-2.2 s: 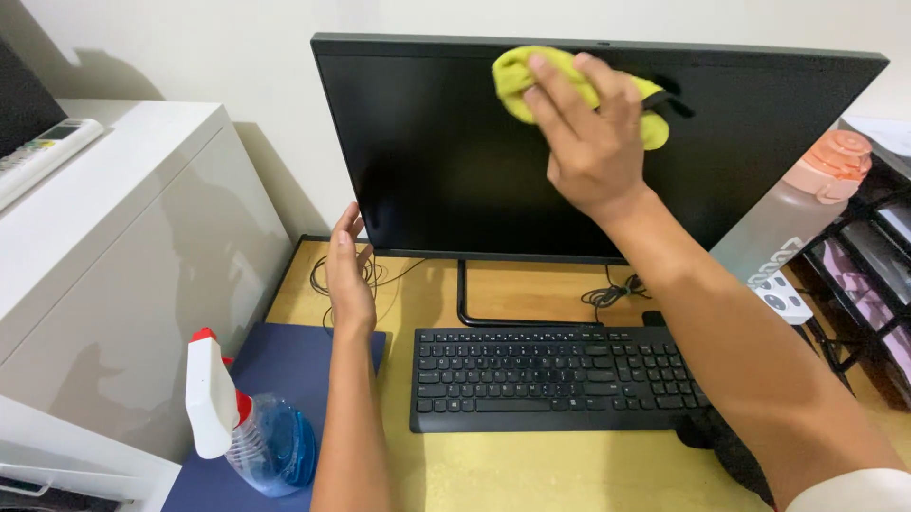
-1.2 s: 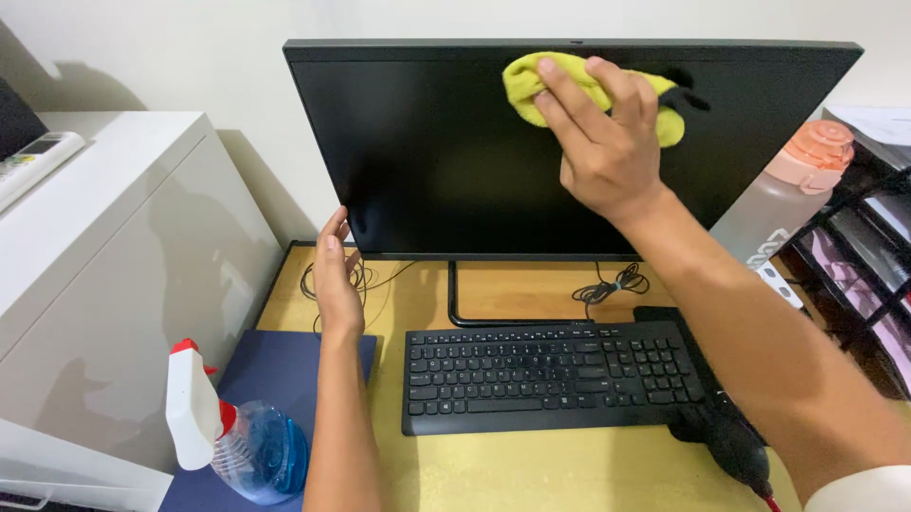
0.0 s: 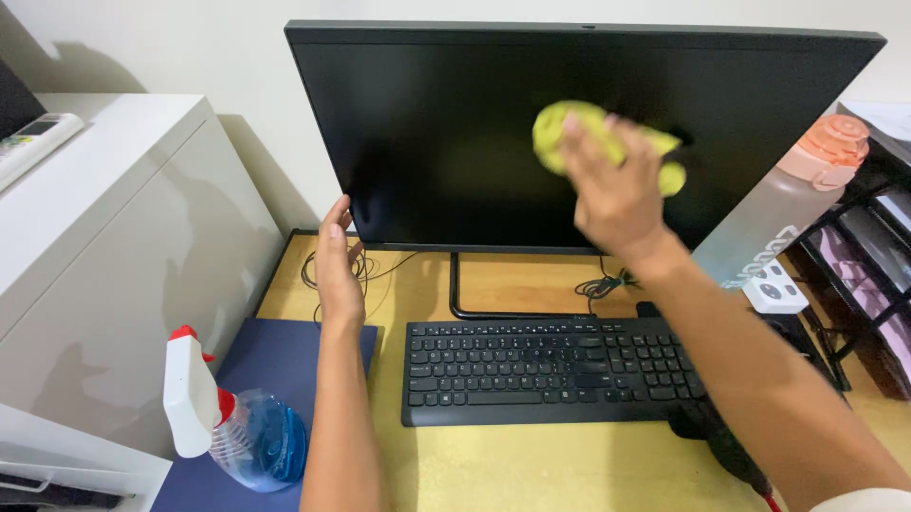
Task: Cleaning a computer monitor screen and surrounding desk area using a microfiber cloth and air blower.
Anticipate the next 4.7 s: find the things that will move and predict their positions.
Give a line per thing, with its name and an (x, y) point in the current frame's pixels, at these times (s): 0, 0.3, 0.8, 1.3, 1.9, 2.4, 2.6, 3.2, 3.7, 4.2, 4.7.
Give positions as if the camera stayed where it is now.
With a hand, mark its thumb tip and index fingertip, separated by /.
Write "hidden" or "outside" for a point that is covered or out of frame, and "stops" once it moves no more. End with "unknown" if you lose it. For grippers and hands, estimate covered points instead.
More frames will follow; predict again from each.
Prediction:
yellow microfiber cloth: (601, 144) (583, 235) (657, 80) (596, 241) (661, 137) (649, 191) (708, 78) (642, 249) (728, 86) (661, 239) (762, 96)
left hand: (331, 225)/(343, 198) (332, 226)/(344, 198) (333, 226)/(343, 199) (332, 225)/(343, 198) (341, 225)/(345, 198) (346, 225)/(345, 199) stops
right hand: (586, 172)/(566, 140) (568, 263)/(546, 243) (627, 111)/(611, 86) (583, 269)/(556, 248) (641, 167)/(626, 140) (625, 215)/(611, 200) (680, 114)/(665, 98) (616, 269)/(606, 252) (706, 123)/(695, 96) (638, 264)/(622, 243) (753, 138)/(741, 103)

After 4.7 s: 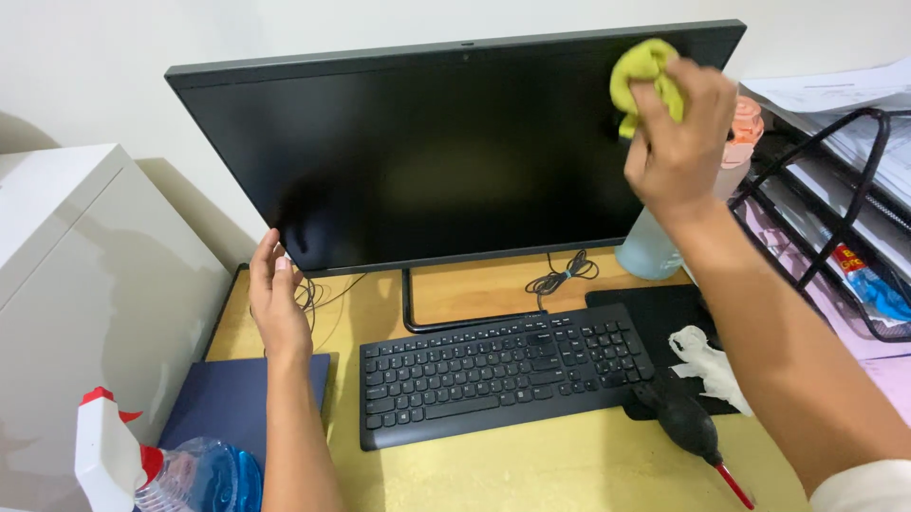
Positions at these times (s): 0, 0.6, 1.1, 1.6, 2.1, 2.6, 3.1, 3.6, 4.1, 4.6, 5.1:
yellow microfiber cloth: (649, 88) (625, 181) (618, 206) (695, 109) (630, 213) (528, 266) (566, 240) (666, 146) (690, 67) (432, 102) (280, 151)
right hand: (650, 127)/(631, 97) (622, 207)/(605, 191) (623, 222)/(618, 208) (688, 132)/(696, 100) (641, 198)/(662, 185) (538, 254)/(558, 244) (575, 234)/(581, 220) (676, 152)/(699, 116) (697, 67)/(720, 39) (409, 107)/(384, 76) (239, 192)/(215, 153)

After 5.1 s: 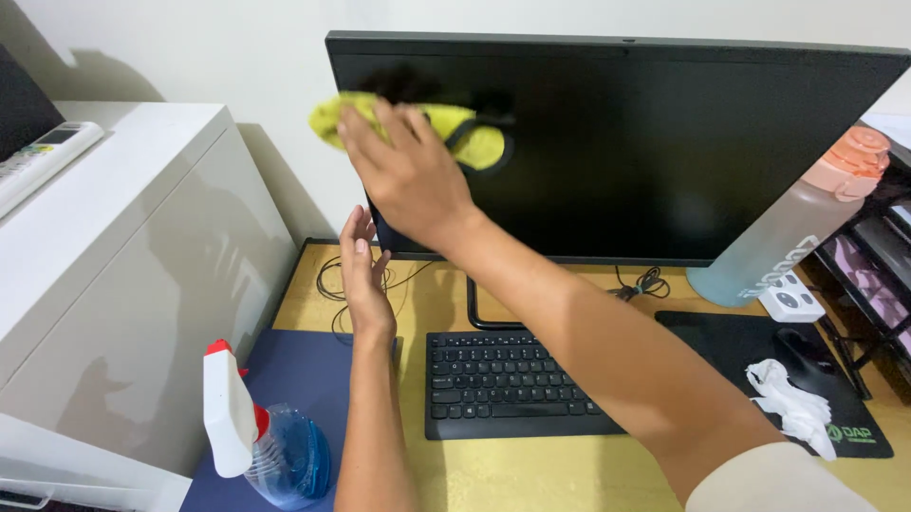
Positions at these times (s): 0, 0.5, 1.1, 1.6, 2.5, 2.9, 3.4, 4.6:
yellow microfiber cloth: (410, 128) (416, 135) (508, 245) (348, 124) (846, 107) (799, 151) (744, 217) (562, 107)
left hand: (364, 239)/(360, 208) (343, 241)/(346, 207) (324, 244)/(342, 219) (363, 237)/(371, 215) (377, 235)/(376, 214) (375, 236)/(374, 215) (376, 236)/(374, 214) (366, 239)/(366, 217)
right hand: (364, 164)/(349, 121) (377, 166)/(358, 127) (443, 276)/(449, 268) (377, 142)/(376, 89) (849, 147)/(883, 93) (780, 170)/(828, 150) (724, 222)/(773, 204) (558, 134)/(543, 92)

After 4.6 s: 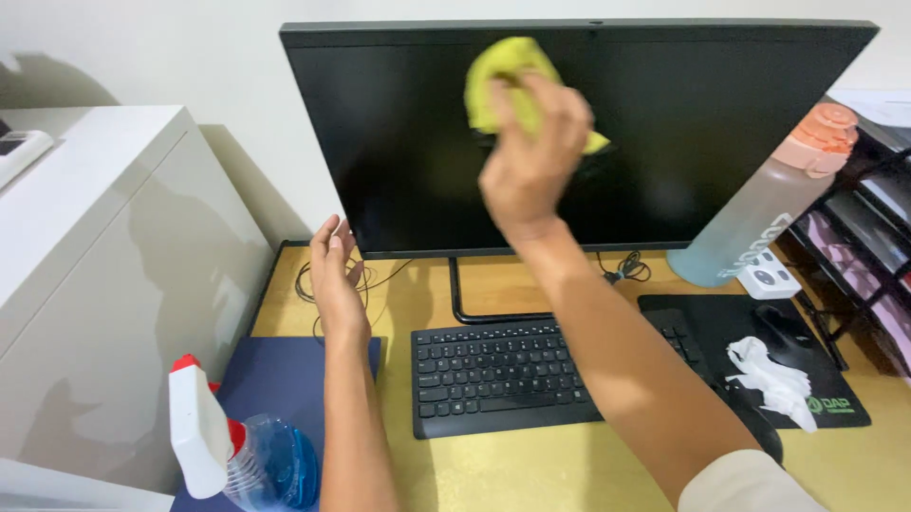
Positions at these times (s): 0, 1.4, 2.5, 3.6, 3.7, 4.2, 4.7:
yellow microfiber cloth: (521, 92) (352, 96) (792, 97) (384, 176) (387, 198) (598, 176) (730, 199)
left hand: (334, 239)/(334, 216) (286, 251)/(321, 217) (295, 250)/(333, 212) (288, 256)/(322, 216) (284, 257)/(313, 216) (284, 256)/(315, 215) (294, 250)/(326, 212)
right hand: (519, 121)/(500, 77) (326, 146)/(312, 103) (761, 140)/(811, 85) (360, 204)/(346, 169) (361, 226)/(348, 194) (599, 203)/(597, 175) (714, 224)/(754, 189)

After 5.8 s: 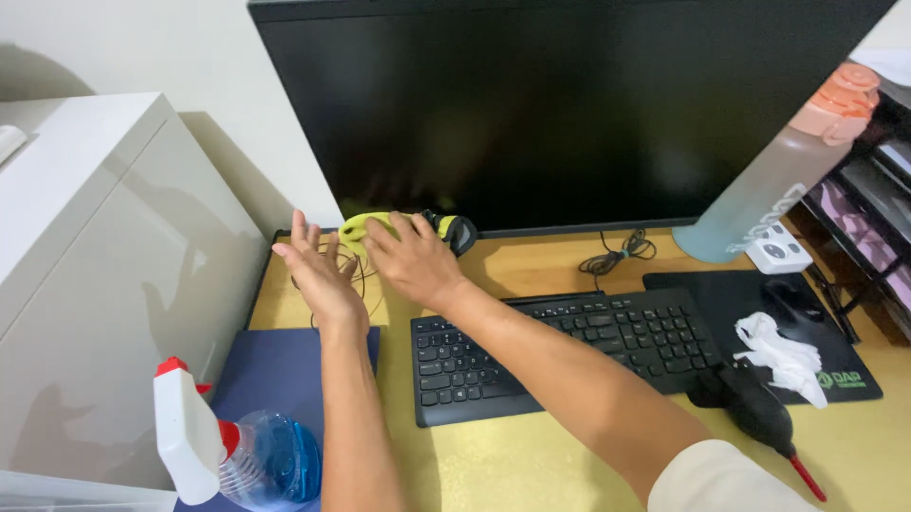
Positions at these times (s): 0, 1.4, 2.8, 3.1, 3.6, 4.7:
yellow microfiber cloth: (401, 232) (515, 232) (635, 231) (688, 222) (822, 51) (627, 235)
left hand: (273, 248)/(298, 212) (293, 238)/(331, 209) (297, 234)/(322, 207) (302, 232)/(323, 207) (309, 231)/(330, 206) (309, 231)/(331, 205)
right hand: (381, 255)/(371, 233) (516, 241)/(521, 224) (638, 246)/(634, 223) (701, 221)/(719, 207) (899, 1)/outside (633, 223)/(640, 216)

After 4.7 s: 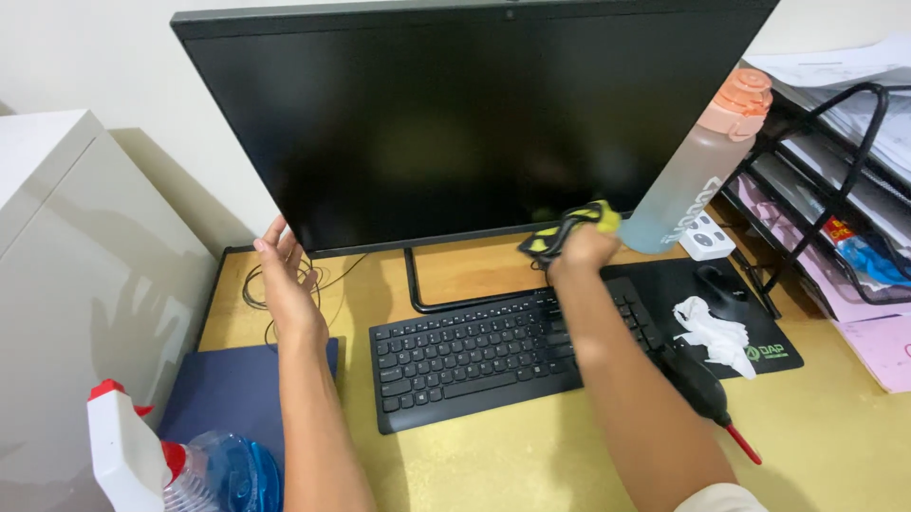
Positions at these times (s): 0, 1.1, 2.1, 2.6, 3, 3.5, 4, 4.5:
yellow microfiber cloth: (574, 230) (583, 231) (341, 104) (246, 107) (333, 241) (396, 255) (592, 234) (714, 101)
left hand: (256, 243)/(279, 216) (252, 246)/(279, 219) (231, 264)/(280, 229) (233, 261)/(280, 228) (215, 273)/(254, 234) (223, 263)/(274, 228) (231, 259)/(276, 229) (238, 256)/(277, 230)
right hand: (578, 219)/(584, 212) (594, 230)/(611, 213) (342, 152)/(314, 98) (232, 148)/(193, 89) (309, 273)/(297, 243) (376, 282)/(365, 253) (601, 240)/(603, 220) (734, 98)/(744, 75)

